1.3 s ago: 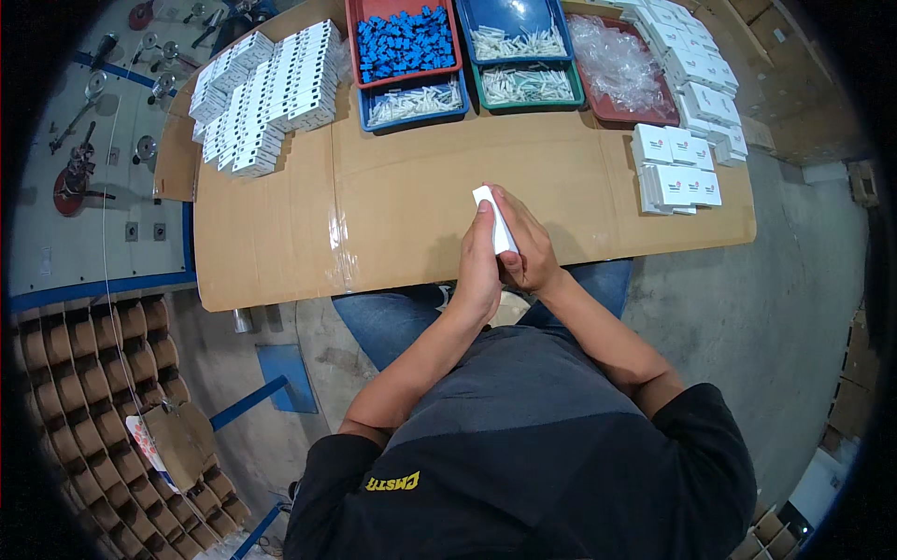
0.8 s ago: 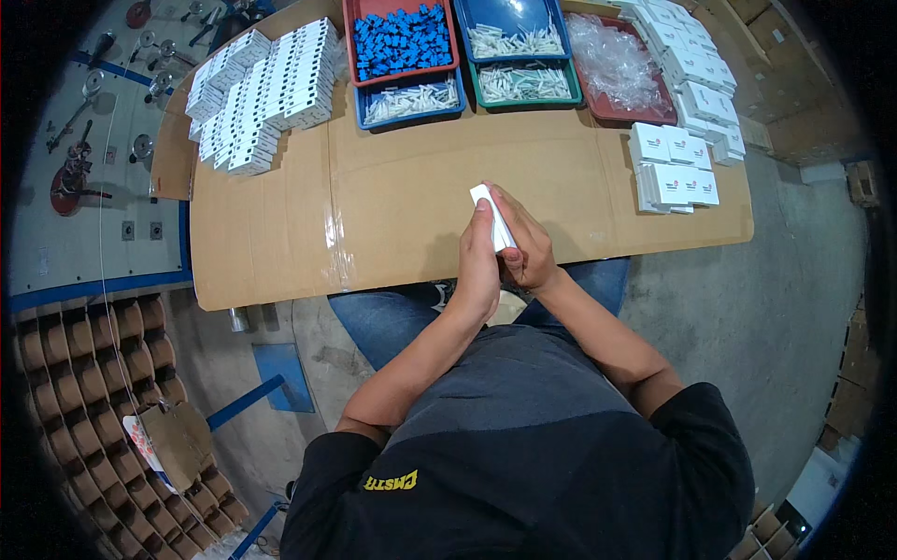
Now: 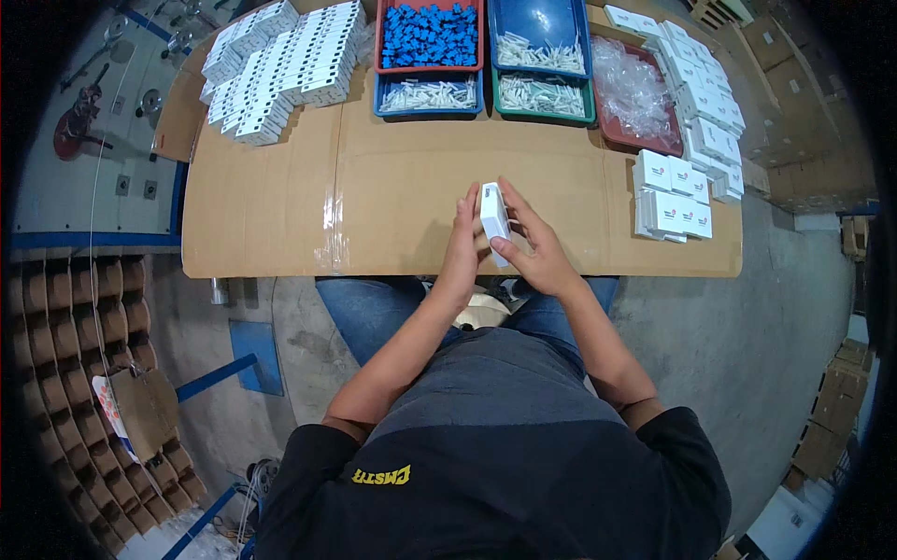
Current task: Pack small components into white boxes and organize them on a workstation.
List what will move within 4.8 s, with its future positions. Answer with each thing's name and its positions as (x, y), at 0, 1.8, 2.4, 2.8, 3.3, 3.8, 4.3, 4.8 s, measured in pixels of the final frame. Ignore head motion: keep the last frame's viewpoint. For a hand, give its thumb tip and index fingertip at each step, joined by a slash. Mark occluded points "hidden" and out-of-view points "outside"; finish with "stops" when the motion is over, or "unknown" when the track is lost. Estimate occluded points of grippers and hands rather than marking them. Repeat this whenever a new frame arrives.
small white product box: (495, 221) (485, 221) (483, 224) (481, 226) (479, 231) (484, 228) (485, 235) (489, 236)
left hand: (462, 198)/(473, 183) (477, 211)/(482, 202) (466, 206)/(496, 212) (467, 214)/(491, 218) (483, 235)/(464, 193) (486, 240)/(467, 196) (502, 264)/(460, 195) (498, 269)/(473, 200)
right hand: (492, 241)/(500, 188) (488, 232)/(486, 187) (468, 258)/(479, 191) (476, 256)/(481, 195) (489, 261)/(468, 195) (486, 255)/(470, 202) (511, 233)/(499, 191) (493, 263)/(481, 202)

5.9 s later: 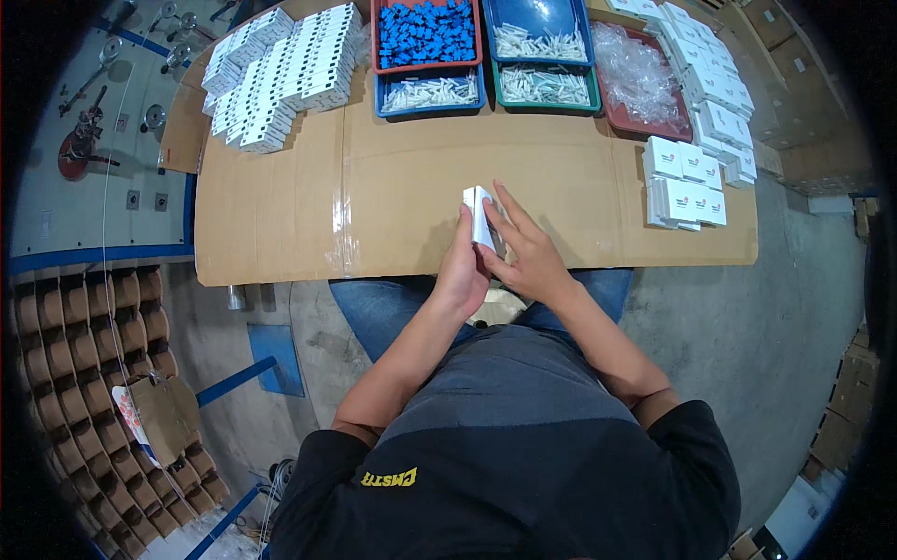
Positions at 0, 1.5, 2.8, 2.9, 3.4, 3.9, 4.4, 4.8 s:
small white product box: (482, 221) (504, 214) (494, 216) stops
left hand: (463, 208)/(492, 205) (507, 226)/(486, 188) (478, 201)/(508, 205) (478, 202)/(506, 205) (479, 203)/(495, 197) (475, 197)/(514, 206) (483, 204)/(509, 211) (485, 207)/(511, 215)
right hand: (481, 252)/(488, 202) (512, 212)/(496, 190) (498, 234)/(494, 190) (499, 233)/(493, 192) (509, 224)/(491, 183) (485, 249)/(483, 191) (488, 237)/(494, 191) (496, 234)/(494, 195)

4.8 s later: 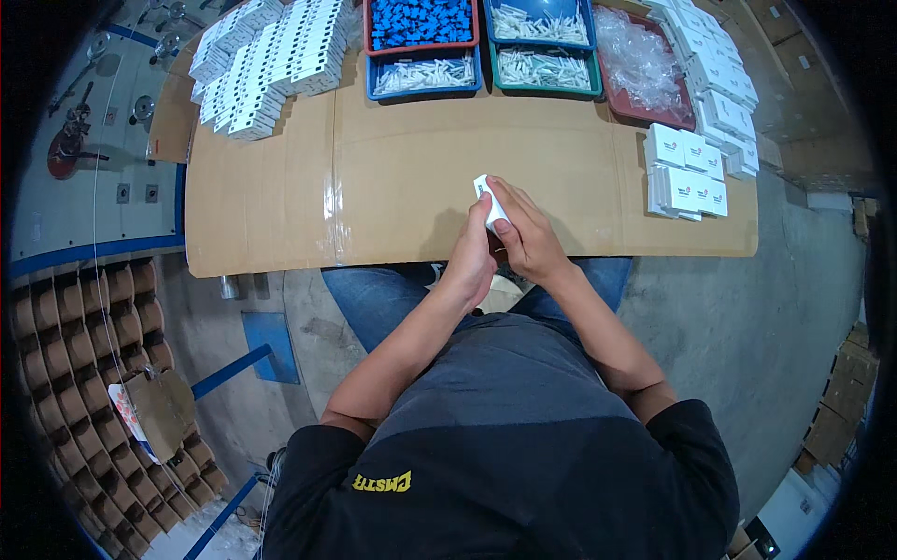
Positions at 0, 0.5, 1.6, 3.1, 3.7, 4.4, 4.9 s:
small white product box: (492, 204) (496, 199) (495, 232) (458, 212) (459, 212) (487, 206) (478, 215)
left hand: (482, 193)/(509, 201) (520, 222)/(493, 183) (500, 253)/(483, 195) (426, 197)/(478, 195) (435, 197)/(480, 196) (501, 243)/(461, 171) (446, 200)/(476, 192)
right hand: (493, 221)/(492, 181) (515, 184)/(491, 165) (503, 255)/(476, 202) (477, 237)/(463, 204) (480, 230)/(468, 199) (481, 227)/(481, 182) (477, 267)/(477, 191)

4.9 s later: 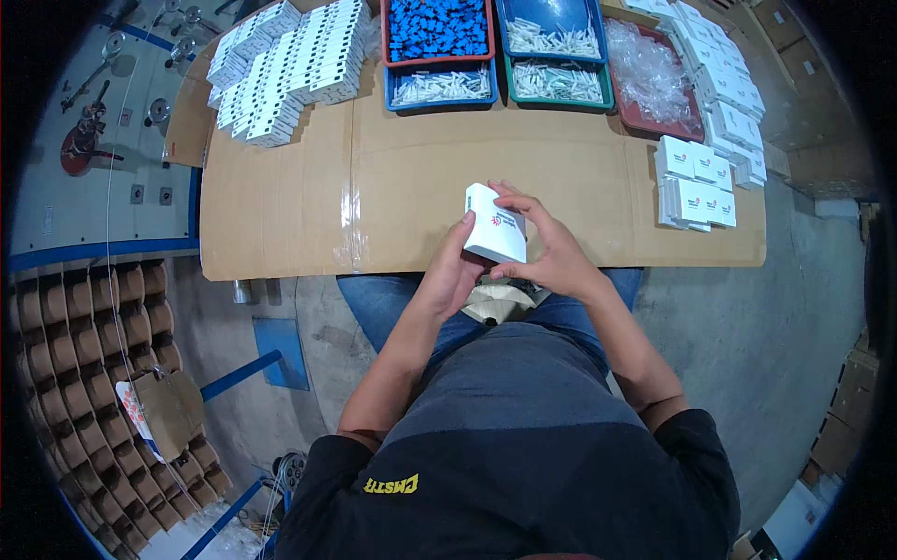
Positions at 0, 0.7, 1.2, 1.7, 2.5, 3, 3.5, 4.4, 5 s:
left hand: (464, 210)/(492, 203) (485, 208)/(514, 211) (488, 207)/(514, 206) (480, 208)/(503, 211) (476, 192)/(509, 202) (466, 194)/(503, 205) (458, 196)/(501, 211) (473, 207)/(503, 206) (477, 209)/(510, 214)
right hand: (494, 276)/(494, 202) (489, 249)/(498, 190) (500, 240)/(499, 194) (491, 248)/(504, 184) (506, 243)/(515, 193) (489, 253)/(497, 206) (489, 261)/(490, 207) (481, 259)/(483, 201) (508, 249)/(491, 200)

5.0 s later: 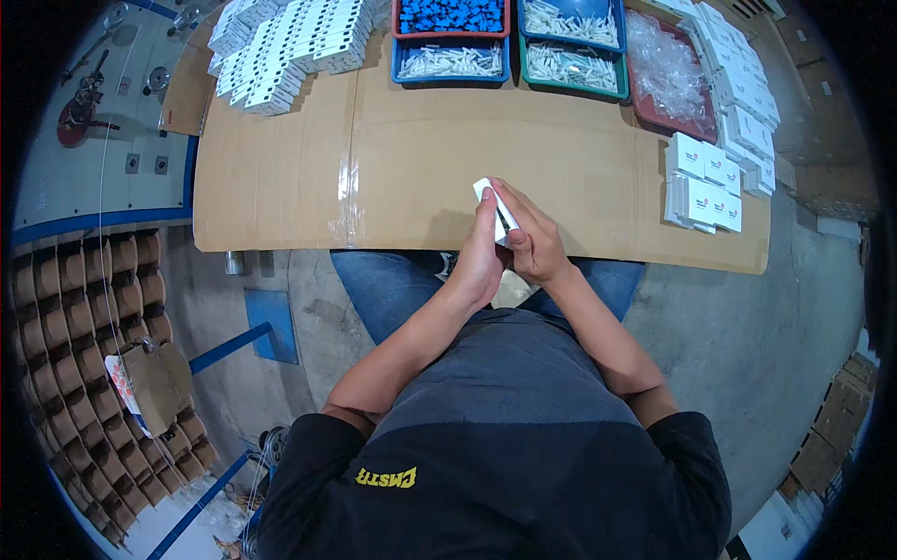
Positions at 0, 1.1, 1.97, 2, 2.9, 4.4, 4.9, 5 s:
small white product box: (498, 211) (499, 215) (495, 217) (497, 217) (499, 215) (475, 209) (480, 197) (482, 196)
left hand: (482, 189)/(515, 197) (509, 231)/(476, 181) (503, 264)/(483, 181) (503, 265)/(484, 181) (488, 224)/(476, 174) (446, 187)/(495, 186) (467, 185)/(492, 184) (468, 183)/(489, 183)
right hand: (512, 233)/(497, 181) (501, 248)/(491, 185) (499, 247)/(498, 184) (499, 249)/(497, 186) (504, 260)/(515, 168) (498, 257)/(491, 201) (487, 232)/(494, 186) (489, 230)/(496, 187)

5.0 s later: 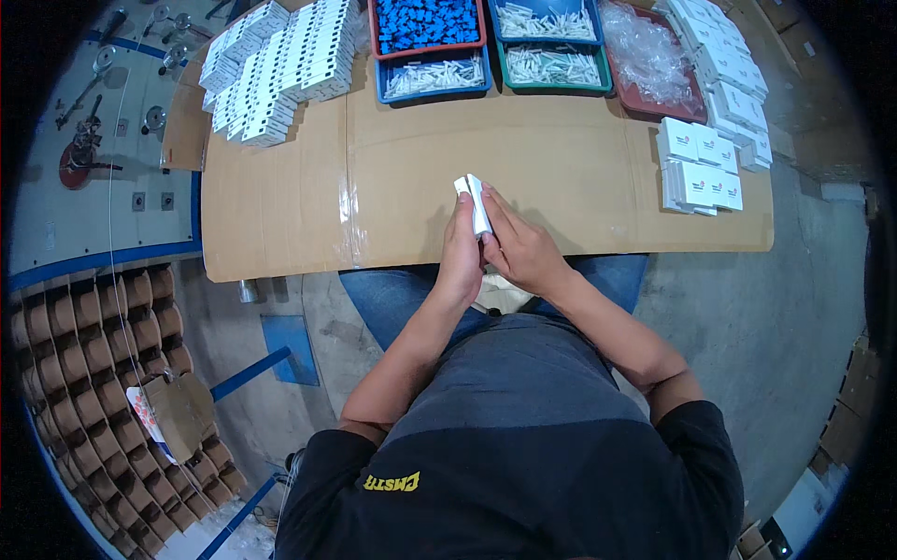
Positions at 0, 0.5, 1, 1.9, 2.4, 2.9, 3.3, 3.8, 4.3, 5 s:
small white product box: (475, 206) (483, 208) (490, 203) (500, 200) (501, 190) (502, 190) (507, 193) (505, 185) (499, 197) (490, 192)
left hand: (460, 195)/(482, 192) (469, 197)/(492, 196) (490, 211)/(453, 172) (480, 181)/(519, 189) (491, 181)/(517, 185) (490, 184)/(516, 188) (494, 190)/(520, 192) (504, 190)/(500, 181) (479, 180)/(513, 180) (501, 195)/(476, 156)
right hand: (485, 238)/(488, 196) (495, 238)/(492, 197) (540, 204)/(524, 207) (481, 228)/(491, 163) (502, 223)/(502, 159) (511, 214)/(502, 160) (517, 214)/(507, 167) (516, 184)/(496, 167) (487, 238)/(490, 160) (516, 228)/(513, 147)

